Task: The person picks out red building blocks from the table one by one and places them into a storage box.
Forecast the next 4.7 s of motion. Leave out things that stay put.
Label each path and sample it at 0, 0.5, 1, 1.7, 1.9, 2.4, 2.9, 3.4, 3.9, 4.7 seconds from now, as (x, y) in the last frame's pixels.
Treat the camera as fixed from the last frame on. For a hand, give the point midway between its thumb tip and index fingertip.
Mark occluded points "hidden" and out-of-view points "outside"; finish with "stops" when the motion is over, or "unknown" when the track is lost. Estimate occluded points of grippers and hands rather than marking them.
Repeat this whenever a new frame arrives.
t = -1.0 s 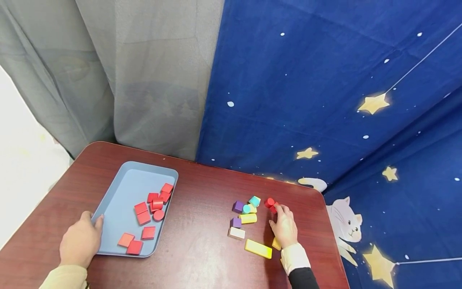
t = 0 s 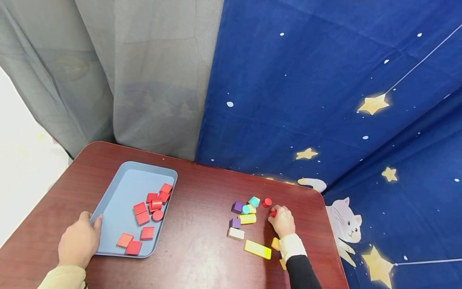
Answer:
red cube block: (274, 214) (274, 215) (271, 218) (246, 219) (230, 221) (205, 227) (177, 236) (156, 239) (143, 240) (136, 237)
right hand: (267, 216) (268, 217) (264, 218) (237, 220) (222, 222) (196, 227) (168, 237) (147, 240) (135, 240) (129, 236)

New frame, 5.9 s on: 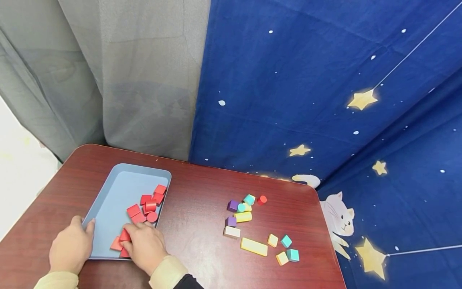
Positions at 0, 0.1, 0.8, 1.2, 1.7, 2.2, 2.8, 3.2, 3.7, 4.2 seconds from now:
right hand: (117, 238) (117, 237) (126, 233) (126, 232) (125, 232) (124, 233) (132, 232) (142, 230) (168, 227) (192, 225)

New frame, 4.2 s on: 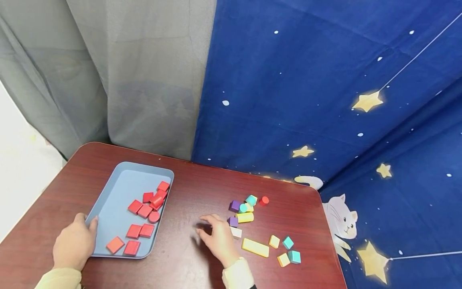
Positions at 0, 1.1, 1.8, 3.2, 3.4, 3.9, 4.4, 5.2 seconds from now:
red cylinder block: (264, 201) (264, 201) (264, 201) (263, 205) (263, 210) (263, 215) (257, 220) (227, 228)
right hand: (194, 224) (238, 218) (252, 211) (258, 206) (257, 211) (256, 217) (249, 219) (218, 229)

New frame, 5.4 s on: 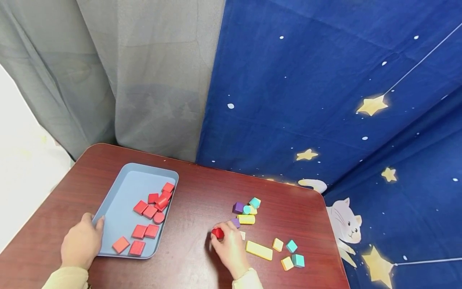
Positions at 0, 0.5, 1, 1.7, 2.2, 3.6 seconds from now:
red cylinder block: (218, 233) (193, 231) (169, 230) (145, 230) stops
right hand: (208, 234) (183, 232) (159, 231) (136, 231) (134, 226) (136, 231)

